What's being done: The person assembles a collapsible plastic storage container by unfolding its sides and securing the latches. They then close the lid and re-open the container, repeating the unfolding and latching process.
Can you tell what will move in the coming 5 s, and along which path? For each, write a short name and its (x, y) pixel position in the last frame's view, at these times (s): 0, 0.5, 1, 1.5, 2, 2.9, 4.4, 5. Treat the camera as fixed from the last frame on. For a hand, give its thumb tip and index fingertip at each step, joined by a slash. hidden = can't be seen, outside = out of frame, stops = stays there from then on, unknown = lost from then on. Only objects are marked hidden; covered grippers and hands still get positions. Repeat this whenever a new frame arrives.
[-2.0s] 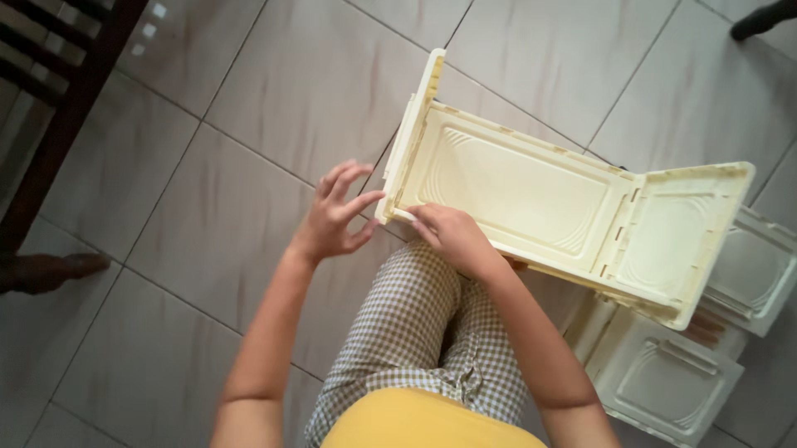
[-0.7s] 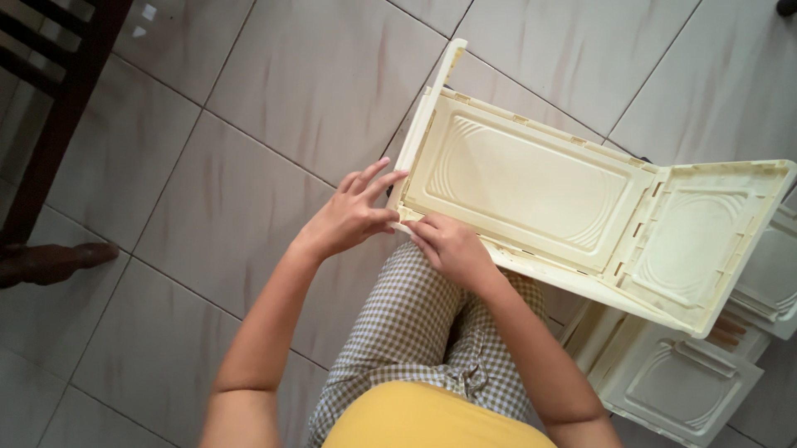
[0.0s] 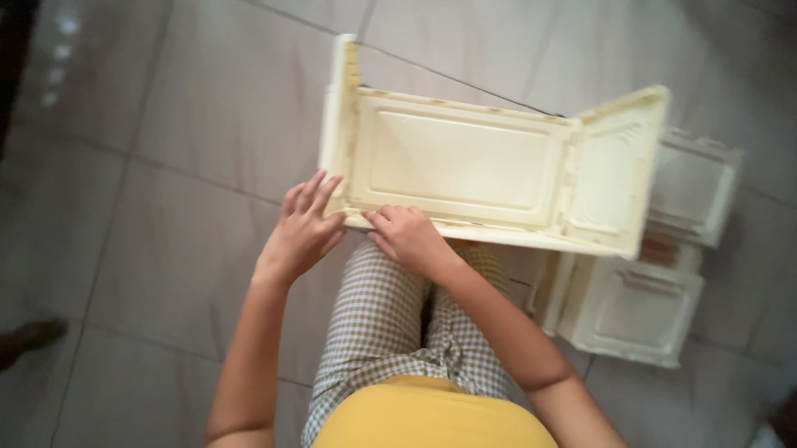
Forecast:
cream collapsible storage box with wheels: (473, 168) (457, 162) (446, 154) (449, 155) (448, 153) (447, 152) (457, 149) (440, 122)
left hand: (341, 233)/(335, 220) (459, 245)/(456, 225) (538, 248)/(543, 233) (555, 252)/(562, 244) (567, 251)/(573, 241) (568, 257)/(563, 249) (398, 221)/(393, 214) (399, 208)/(402, 204)
right hand: (371, 237)/(365, 215) (551, 253)/(555, 237) (592, 252)/(599, 235) (579, 253)/(587, 242) (588, 252)/(590, 238) (591, 252)/(592, 239) (597, 227)/(597, 221) (557, 173)/(582, 147)

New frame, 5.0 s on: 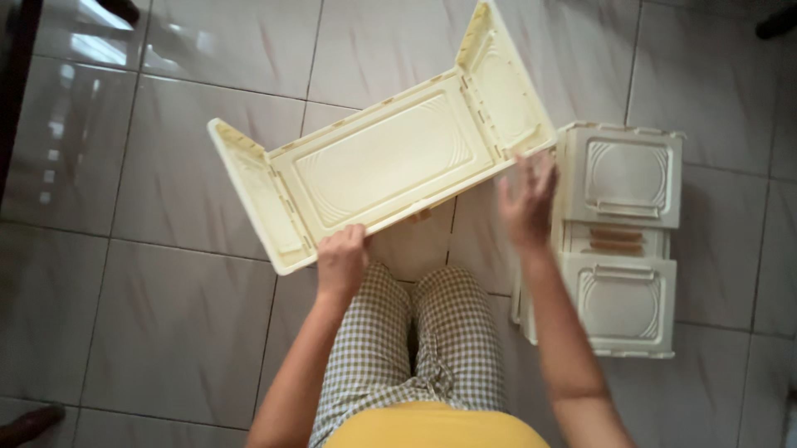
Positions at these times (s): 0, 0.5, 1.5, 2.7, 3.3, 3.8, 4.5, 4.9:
cream collapsible storage box with wheels: (380, 152) (410, 135) (406, 123) (441, 140) (422, 133) (391, 153) (407, 160) (425, 186)
left hand: (358, 240)/(360, 235) (416, 213)/(411, 200) (332, 228)/(331, 214) (441, 274)/(436, 256) (455, 277)/(456, 257) (497, 301)/(503, 263) (264, 198)/(249, 186) (284, 260)/(272, 247)
right hand: (503, 177)/(518, 148) (439, 207)/(465, 176) (457, 163)/(487, 108) (481, 242)/(479, 237) (503, 209)/(499, 212) (529, 188)/(524, 154) (543, 246)/(571, 211) (586, 241)/(605, 200)

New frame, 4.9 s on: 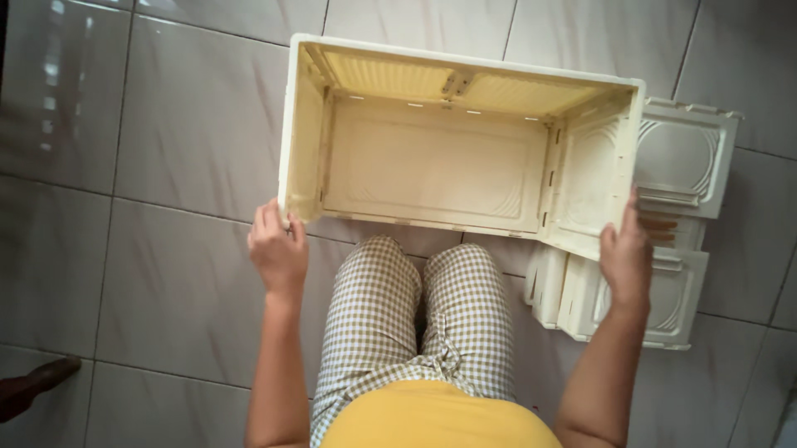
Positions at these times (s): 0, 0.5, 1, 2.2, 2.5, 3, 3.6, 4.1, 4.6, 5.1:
cream collapsible storage box with wheels: (448, 149) (450, 154) (452, 152) (445, 192) (446, 191) (449, 189) (466, 180) (476, 184) (482, 182) (482, 178)
left hand: (291, 215)/(278, 200) (297, 216)/(284, 202) (297, 221)/(280, 200) (403, 156)/(398, 133) (398, 155)/(399, 136) (392, 158)/(398, 139) (406, 206)/(412, 175) (421, 260)/(427, 227) (425, 290)/(433, 268) (335, 254)/(338, 241)
right hand: (608, 225)/(637, 184) (607, 227)/(633, 194) (608, 229)/(639, 199) (458, 160)/(459, 136) (467, 156)/(461, 136) (473, 162)/(462, 139) (486, 198)/(492, 179) (484, 238)/(497, 218) (372, 255)/(362, 236) (372, 252)/(360, 235)

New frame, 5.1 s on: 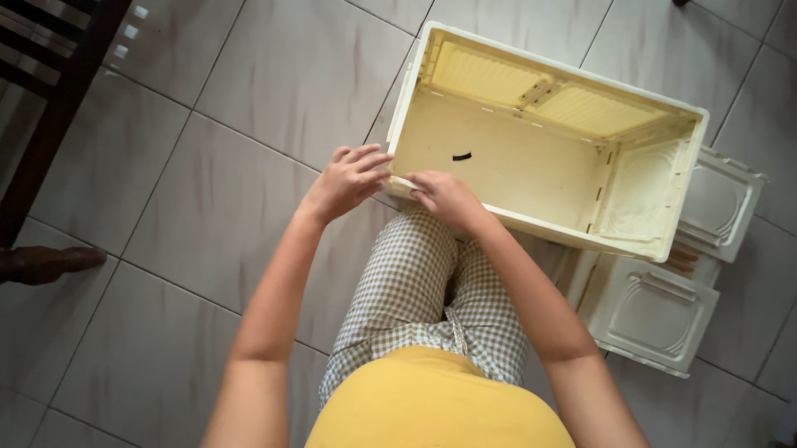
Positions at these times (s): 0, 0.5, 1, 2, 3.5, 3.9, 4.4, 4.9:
cream collapsible storage box with wheels: (536, 147) (532, 140) (538, 132) (521, 128) (558, 119) stops
left hand: (379, 188)/(385, 175) (385, 184)/(389, 176) (377, 177)/(382, 177) (394, 176)/(397, 168) (565, 236)/(576, 226) (560, 238)/(574, 229) (562, 238)/(572, 231) (564, 237)/(580, 226)
right hand: (413, 193)/(406, 177) (410, 191)/(402, 173) (411, 194)/(402, 178) (513, 217)/(521, 196) (594, 240)/(607, 230) (587, 239)/(599, 231) (590, 239)/(601, 230) (592, 244)/(609, 231)

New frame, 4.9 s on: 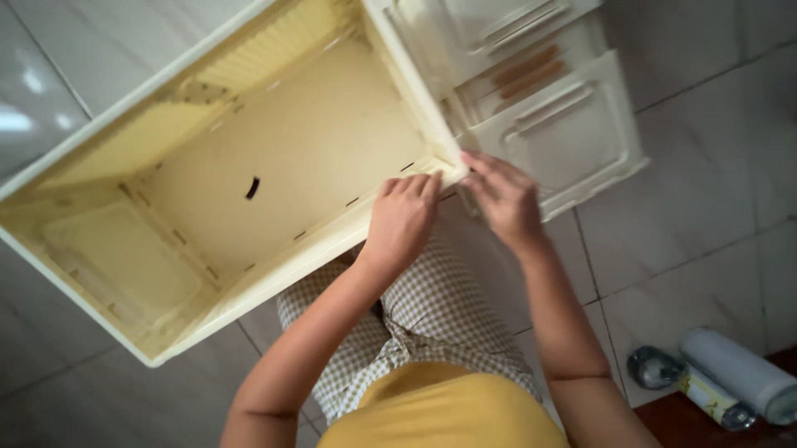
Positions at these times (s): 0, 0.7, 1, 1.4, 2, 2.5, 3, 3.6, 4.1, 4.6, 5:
cream collapsible storage box with wheels: (249, 168) (213, 203) (213, 203) (213, 203) (213, 203) (213, 203) (204, 172) (174, 131) (176, 55) (152, 70) (188, 69)
left hand: (431, 199)/(436, 170) (453, 261)/(464, 235) (460, 255)/(470, 230) (458, 254)/(465, 226) (451, 238)/(449, 208) (422, 236)/(428, 209) (285, 232)/(260, 234) (285, 170)/(267, 187) (283, 76)/(279, 95) (277, 60)/(231, 48) (89, 170)/(38, 167)
right hand: (464, 180)/(465, 152) (504, 212)/(515, 193) (525, 188)/(566, 184) (515, 183)/(525, 177) (511, 188)/(512, 185) (526, 180)/(526, 176) (529, 177)/(567, 187) (338, 242)/(348, 195) (282, 303)/(262, 272) (262, 283)/(237, 257) (338, 245)/(325, 237)

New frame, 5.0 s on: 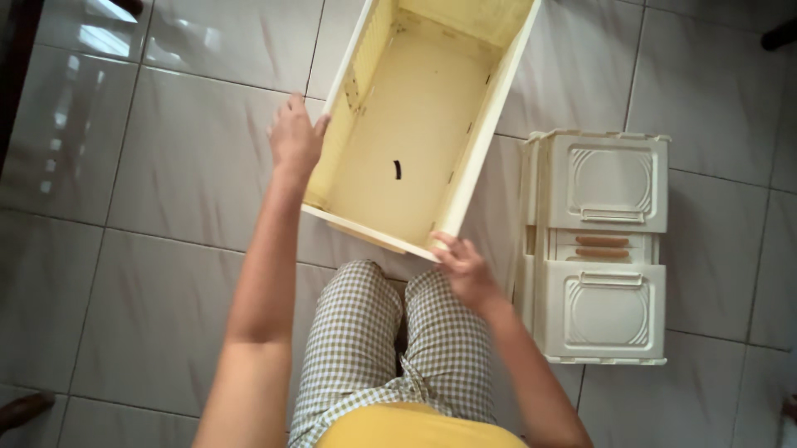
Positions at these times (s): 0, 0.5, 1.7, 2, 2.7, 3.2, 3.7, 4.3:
cream collapsible storage box with wheels: (417, 109) (398, 109) (385, 125) (373, 133) (343, 160) (325, 174) stops
left hand: (325, 119)/(301, 99) (341, 152)/(317, 123) (351, 191)/(350, 189) (361, 211)/(357, 206) (372, 240)/(365, 230) (476, 307)/(490, 289) (523, 313)/(522, 294) (526, 305)/(519, 282)
right hand: (437, 265)/(433, 253) (496, 216)/(486, 200) (458, 240)/(439, 220) (482, 228)/(458, 216) (484, 238)/(467, 225) (558, 325)/(592, 334) (556, 327)/(550, 332) (552, 328)/(548, 328)

